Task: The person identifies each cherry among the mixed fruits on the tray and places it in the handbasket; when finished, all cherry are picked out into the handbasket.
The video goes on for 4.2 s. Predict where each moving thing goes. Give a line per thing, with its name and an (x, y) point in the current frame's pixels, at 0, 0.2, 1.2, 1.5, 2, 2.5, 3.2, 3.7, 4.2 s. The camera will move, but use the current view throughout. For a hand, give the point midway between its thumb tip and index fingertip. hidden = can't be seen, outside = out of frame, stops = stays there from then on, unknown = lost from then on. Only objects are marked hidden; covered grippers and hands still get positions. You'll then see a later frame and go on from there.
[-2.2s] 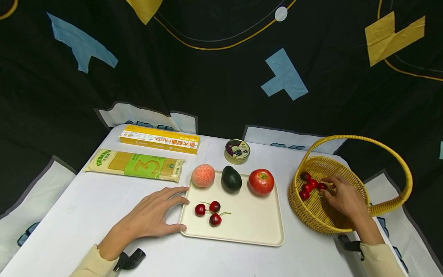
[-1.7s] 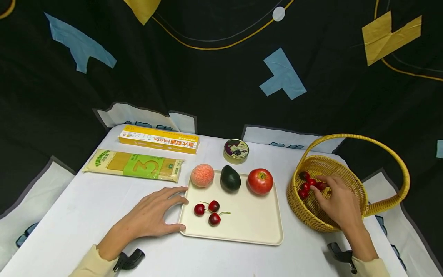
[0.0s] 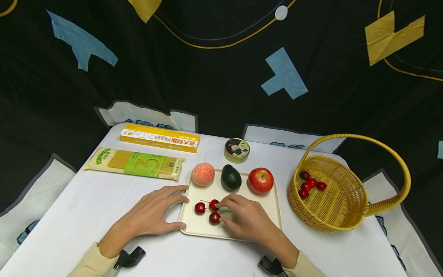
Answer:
dark red cherry: (215, 219) (215, 218) (219, 220) (232, 210) (266, 197) (292, 190) (315, 187) (321, 188) (321, 190)
right hand: (214, 213) (212, 217) (213, 221) (225, 213) (259, 198) (284, 191) (308, 187) (313, 187) (312, 189)

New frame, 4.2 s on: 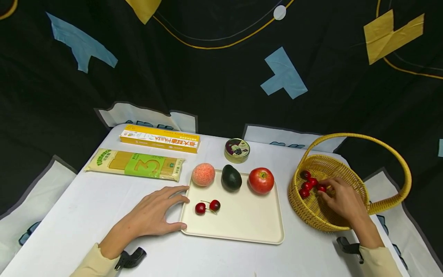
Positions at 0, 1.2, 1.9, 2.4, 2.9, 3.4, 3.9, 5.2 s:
dark red cherry: (215, 205) (215, 205) (215, 205) (215, 205) (215, 205) (214, 206) (218, 206) (265, 195)
right hand: (313, 189) (311, 187) (282, 178) (247, 180) (220, 195) (209, 208) (211, 208) (258, 197)

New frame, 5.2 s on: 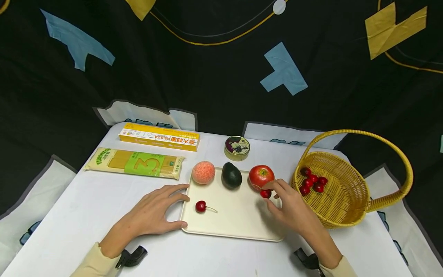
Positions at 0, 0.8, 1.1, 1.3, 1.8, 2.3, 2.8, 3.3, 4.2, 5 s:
dark red cherry: (266, 193) (308, 182) (312, 184) (314, 186) (315, 191) stops
right hand: (259, 195) (301, 184) (306, 185) (308, 186) (308, 191) (308, 194) (304, 188) (278, 181) (214, 194) (196, 212)

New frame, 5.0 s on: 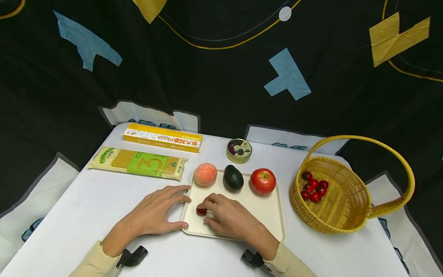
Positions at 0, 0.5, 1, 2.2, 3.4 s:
dark red cherry: (201, 210) (206, 215) (224, 206) (306, 192) (317, 202)
right hand: (198, 214) (200, 216) (218, 208) (299, 192) (308, 203)

